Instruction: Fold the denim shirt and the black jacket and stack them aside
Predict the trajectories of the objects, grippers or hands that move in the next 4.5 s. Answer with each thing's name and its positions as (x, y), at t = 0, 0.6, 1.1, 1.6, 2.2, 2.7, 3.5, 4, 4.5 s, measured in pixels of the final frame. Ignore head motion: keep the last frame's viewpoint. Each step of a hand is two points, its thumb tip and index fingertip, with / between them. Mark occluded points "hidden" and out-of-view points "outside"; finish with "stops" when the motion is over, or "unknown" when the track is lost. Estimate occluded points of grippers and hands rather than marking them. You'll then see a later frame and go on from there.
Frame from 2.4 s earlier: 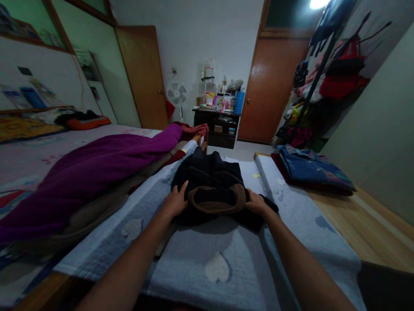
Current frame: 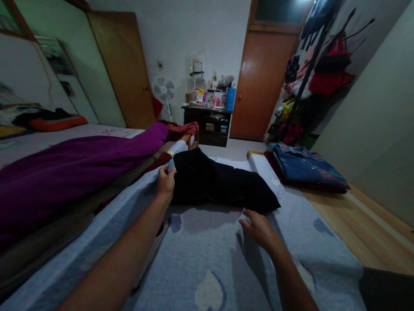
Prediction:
black jacket with brown collar: (213, 181) (212, 182) (208, 172) (208, 190) (209, 187) (210, 194) (215, 214) (213, 229) (211, 229)
left hand: (175, 168)/(172, 164) (179, 200)/(178, 190) (171, 163)/(171, 158) (181, 208)/(182, 208) (183, 199)/(168, 193) (183, 193)/(167, 189) (179, 211)/(182, 205) (151, 223)/(146, 207) (165, 271)/(182, 236)
right hand: (241, 220)/(240, 214) (238, 201)/(236, 200) (248, 180)/(247, 187) (243, 203)/(240, 206) (245, 209)/(241, 211) (257, 202)/(253, 198) (271, 230)/(265, 226) (283, 252)/(278, 234) (236, 279)/(232, 251)

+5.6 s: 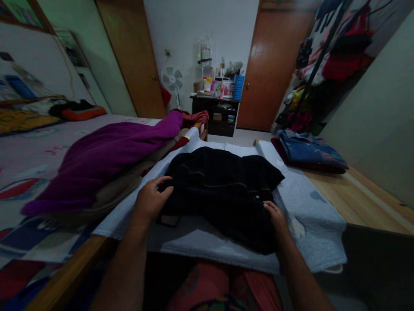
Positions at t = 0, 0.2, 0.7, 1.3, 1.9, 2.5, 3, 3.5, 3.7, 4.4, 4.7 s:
black jacket with brown collar: (221, 192) (223, 193) (223, 193) (222, 193) (224, 197) (225, 197) (226, 195) (229, 189) (228, 186) (225, 183) (225, 181)
left hand: (172, 186)/(171, 179) (176, 187)/(177, 177) (203, 192)/(202, 187) (207, 164)/(214, 153) (202, 178)/(203, 175) (203, 156)/(205, 149) (208, 156)/(206, 159) (210, 142)/(208, 142) (208, 137)/(208, 136) (208, 152)/(210, 144) (215, 157)/(217, 153)
right hand: (262, 204)/(260, 207) (253, 205)/(253, 213) (250, 161)/(249, 159) (255, 161)/(249, 156) (262, 182)/(263, 184) (256, 164)/(255, 163) (255, 159)/(253, 163) (261, 143)/(261, 144) (259, 141)/(260, 142) (245, 153)/(249, 149) (242, 156)/(243, 154)

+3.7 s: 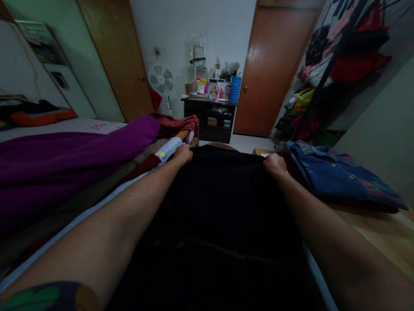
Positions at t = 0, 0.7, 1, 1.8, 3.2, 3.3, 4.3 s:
black jacket with brown collar: (220, 237) (216, 225) (215, 226) (213, 237) (216, 246) (218, 246) (219, 235)
left hand: (192, 154)/(192, 152) (193, 174)/(196, 162) (200, 186)/(204, 177) outside/(235, 264) outside/(236, 270) outside/(244, 276) (241, 305)/(248, 300)
right hand: (266, 162)/(266, 162) (244, 176)/(250, 169) (240, 182)/(242, 177) (284, 211)/(283, 212) (326, 198)/(318, 188) (347, 205)/(336, 192) (292, 189)/(292, 185)

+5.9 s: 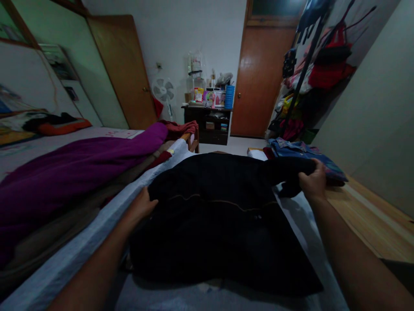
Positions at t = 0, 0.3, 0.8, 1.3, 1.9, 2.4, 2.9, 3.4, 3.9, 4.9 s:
left hand: (157, 199)/(154, 189) (163, 200)/(163, 196) (166, 170)/(173, 163) (176, 193)/(187, 178) (159, 154)/(156, 138) (153, 126)/(142, 122) (177, 177)/(177, 172) (168, 187)/(176, 180) (191, 182)/(191, 181) (196, 179)/(193, 172)

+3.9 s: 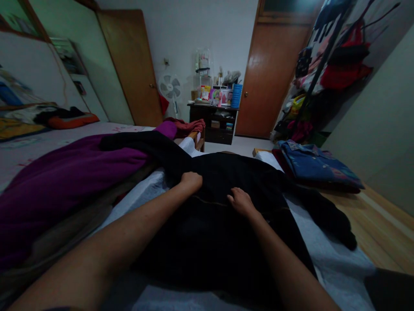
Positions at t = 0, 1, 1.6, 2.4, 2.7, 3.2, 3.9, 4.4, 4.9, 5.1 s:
black jacket with brown collar: (219, 213) (223, 209) (221, 205) (222, 206) (223, 206) (224, 206) (224, 207) (224, 207) (223, 204) (222, 204)
left hand: (200, 183)/(200, 182) (204, 179)/(201, 172) (220, 173)/(217, 165) unknown
right hand: (228, 196)/(230, 190) (252, 186)/(255, 181) (228, 171)/(231, 166) unknown

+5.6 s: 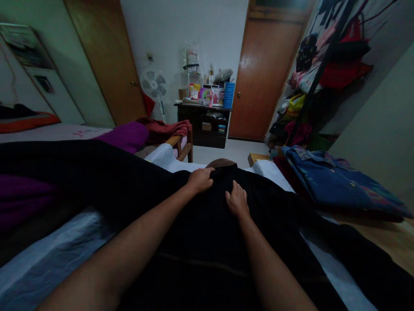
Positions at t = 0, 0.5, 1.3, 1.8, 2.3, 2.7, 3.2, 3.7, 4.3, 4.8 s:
black jacket with brown collar: (210, 244) (212, 249) (209, 245) (211, 245) (212, 245) (212, 245) (209, 245) (210, 245) (209, 247) (208, 263)
left hand: (209, 181)/(214, 172) (222, 222)/(227, 214) (198, 162)/(202, 159) (217, 189)/(212, 180) (216, 186)/(209, 176) (216, 185)/(209, 175) (191, 165)/(188, 166) (198, 168)/(199, 163) (210, 188)/(206, 178) (214, 237)/(209, 213)
right hand: (228, 192)/(234, 182) (243, 184)/(246, 180) (247, 183)/(240, 184) (236, 186)/(233, 184) (223, 191)/(224, 182) (230, 179)/(235, 172) (243, 170)/(243, 170) (240, 168)/(239, 167) (224, 183)/(229, 175) (216, 217)/(225, 203)

